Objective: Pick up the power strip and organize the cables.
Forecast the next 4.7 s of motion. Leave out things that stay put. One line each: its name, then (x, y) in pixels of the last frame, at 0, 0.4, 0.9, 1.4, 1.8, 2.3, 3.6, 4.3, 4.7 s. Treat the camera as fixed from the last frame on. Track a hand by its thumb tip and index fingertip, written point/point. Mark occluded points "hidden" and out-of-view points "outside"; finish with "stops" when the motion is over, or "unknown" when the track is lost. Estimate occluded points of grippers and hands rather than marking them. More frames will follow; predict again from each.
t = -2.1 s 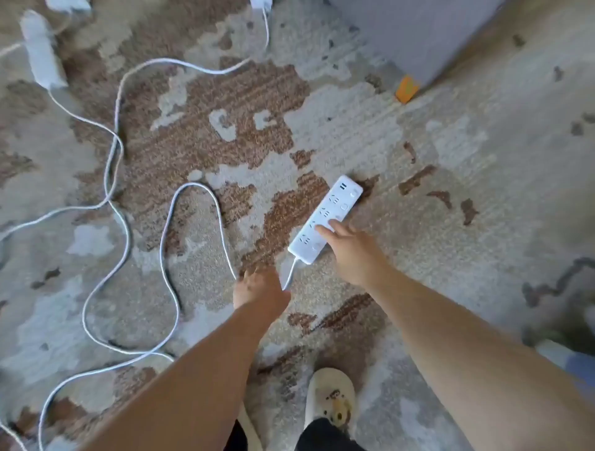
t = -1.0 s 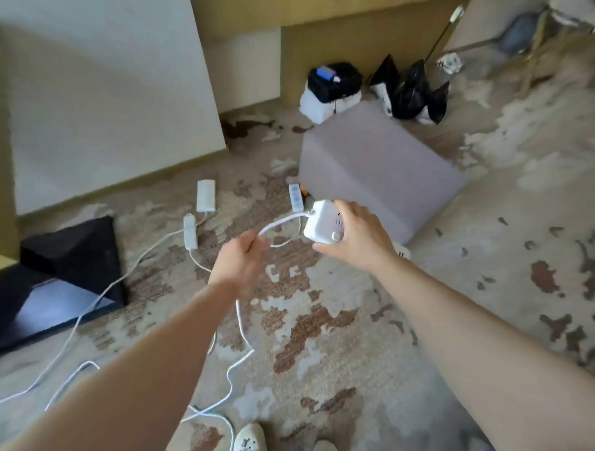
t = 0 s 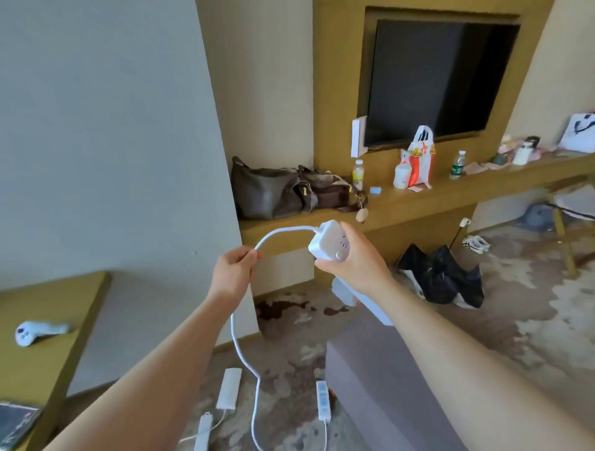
slim white power strip: (351, 268) (303, 220) (257, 199) (202, 224) (217, 264) (256, 303) (274, 321) (265, 314) (261, 314)
long white power cord: (233, 330) (218, 283) (195, 260) (174, 288) (210, 306) (261, 351) (278, 371) (277, 358) (280, 362)
left hand: (251, 252)/(262, 263) (225, 223)/(233, 229) (194, 208)/(201, 213) (149, 248)/(159, 252) (183, 292)/(192, 294) (233, 338)/(238, 340) (260, 351)/(262, 351) (262, 343)/(263, 340) (268, 349)/(269, 347)
right hand: (316, 260)/(328, 231) (278, 223)/(280, 202) (241, 209)/(238, 191) (191, 235)/(180, 222) (214, 276)/(200, 268) (256, 318)/(239, 310) (280, 332)/(266, 333) (271, 330)/(267, 319) (268, 328)/(263, 321)

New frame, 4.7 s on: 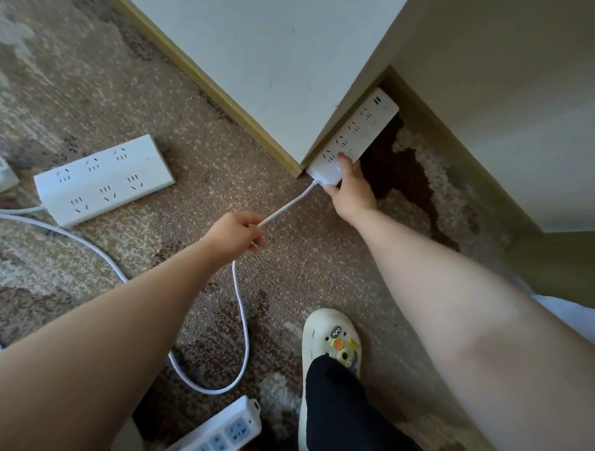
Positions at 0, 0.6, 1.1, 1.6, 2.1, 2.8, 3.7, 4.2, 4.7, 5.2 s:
slim white power strip: (353, 138) (366, 133) stops
long white power cord: (237, 288) (243, 277) (215, 215) (166, 151) (169, 115) (206, 78) (295, 129) (341, 133) (331, 116) (385, 125)
left hand: (256, 228)/(267, 225) (280, 222)/(278, 225) (155, 264)/(158, 287) (82, 203)/(100, 232) (81, 200)/(104, 230) (57, 219)/(82, 253) (129, 277)/(140, 297) (126, 293)/(143, 310) (244, 326)/(215, 367) (9, 338)/(5, 357)
right hand: (327, 182)/(339, 155) (298, 218)/(279, 205) (308, 176)/(304, 182) (257, 135)/(259, 168) (264, 85)/(254, 124) (343, 45)/(310, 94) (299, 55)/(254, 76) (331, 56)/(307, 63) (294, 40)/(268, 67) (369, 61)/(359, 86)

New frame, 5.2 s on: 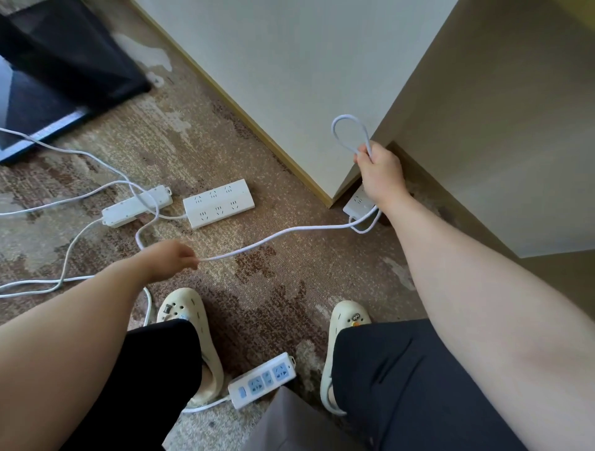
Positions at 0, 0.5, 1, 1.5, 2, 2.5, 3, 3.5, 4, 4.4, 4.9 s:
long white power cord: (367, 177) (330, 185) (318, 192) (325, 186) (325, 187) (327, 180) (337, 171) (330, 177) (338, 174) (338, 174) (332, 173)
left hand: (199, 262)/(194, 272) (307, 209)/(297, 219) (298, 203)/(287, 201) (244, 191)/(243, 200) (222, 189)/(222, 204) (253, 192)/(256, 204) (271, 195)/(281, 201) (307, 205)/(304, 216) (271, 222)/(277, 229) (291, 239)/(293, 247) (288, 250)/(280, 258)
right hand: (361, 153)/(356, 163) (313, 158)/(306, 168) (304, 173)/(300, 184) (310, 171)/(310, 187) (301, 185)/(310, 200) (317, 154)/(316, 182) (331, 145)/(324, 167) (309, 170)/(307, 173) (328, 159)/(324, 164) (329, 156)/(324, 163) (316, 157)/(310, 164)

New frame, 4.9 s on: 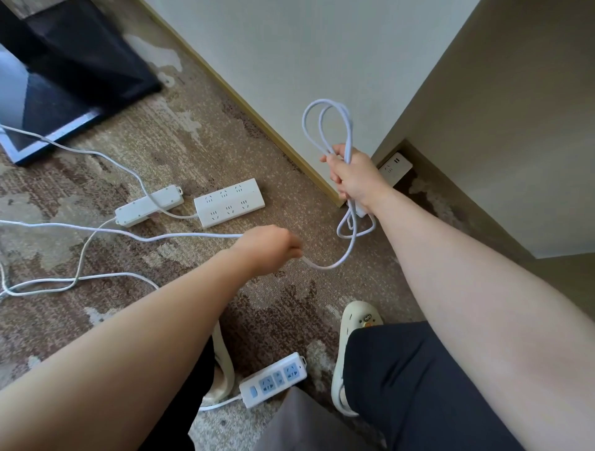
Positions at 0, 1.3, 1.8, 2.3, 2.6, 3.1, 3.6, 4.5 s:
long white power cord: (346, 172) (334, 193) (347, 192) (328, 196) (326, 190) (325, 190) (325, 188) (354, 170)
left hand: (301, 250)/(293, 258) (322, 206)/(310, 217) (274, 206)/(265, 216) (283, 182)/(286, 178) (273, 166)/(274, 184) (267, 167)/(269, 183) (268, 166)/(273, 180) (281, 194)/(288, 206)
right hand: (330, 156)/(324, 163) (317, 179)/(314, 186) (325, 176)/(328, 191) (304, 190)/(320, 213) (307, 192)/(324, 201) (314, 193)/(323, 195) (318, 180)/(331, 203) (354, 146)/(346, 171)

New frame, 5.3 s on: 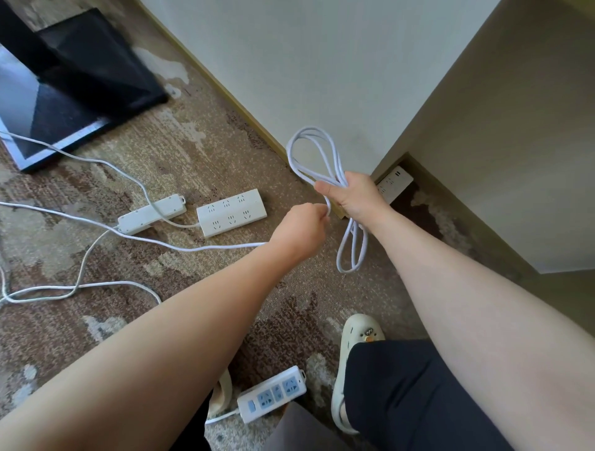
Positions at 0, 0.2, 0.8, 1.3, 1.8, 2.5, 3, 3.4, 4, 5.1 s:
long white power cord: (339, 192) (336, 192) (340, 187) (360, 183) (367, 188) (340, 207) (333, 203) (349, 199) (373, 184) (354, 190)
left hand: (322, 214)/(319, 228) (322, 218)/(321, 233) (324, 247)/(322, 259) (269, 253)/(273, 261) (258, 264)/(259, 274) (333, 221)/(331, 237) (317, 202)/(316, 215) (285, 190)/(277, 201) (247, 200)/(250, 208) (324, 189)/(330, 197)
right hand: (313, 181)/(330, 194) (314, 188)/(323, 197) (330, 176)/(332, 187) (349, 169)/(352, 181) (359, 174)/(366, 187) (323, 193)/(325, 202) (317, 194)/(318, 201) (327, 176)/(335, 193) (359, 160)/(365, 185) (344, 167)/(344, 190)

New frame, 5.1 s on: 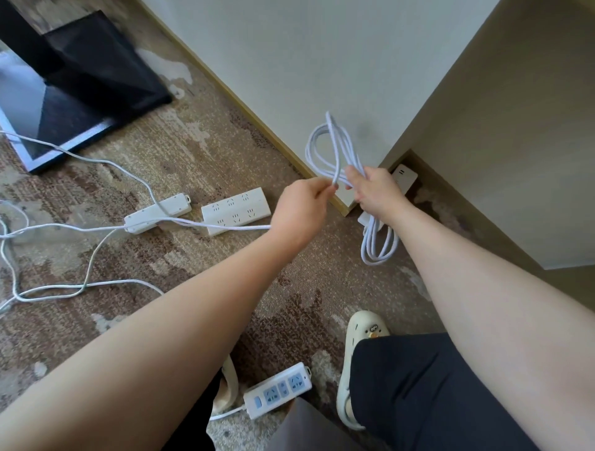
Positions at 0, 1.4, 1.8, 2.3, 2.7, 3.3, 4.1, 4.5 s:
long white power cord: (358, 186) (352, 179) (362, 177) (355, 183) (362, 175) (339, 195) (340, 199) (363, 183)
left hand: (328, 186)/(334, 193) (329, 235)/(329, 250) (260, 237)/(258, 252) (292, 256)/(287, 267) (300, 262)/(289, 272) (335, 220)/(322, 225) (306, 180)/(290, 184) (262, 183)/(256, 194)
right hand: (348, 163)/(348, 187) (338, 164)/(341, 177) (350, 162)/(353, 175) (342, 161)/(345, 184) (350, 153)/(353, 174) (328, 177)/(325, 197) (317, 174)/(330, 201) (346, 159)/(353, 182)

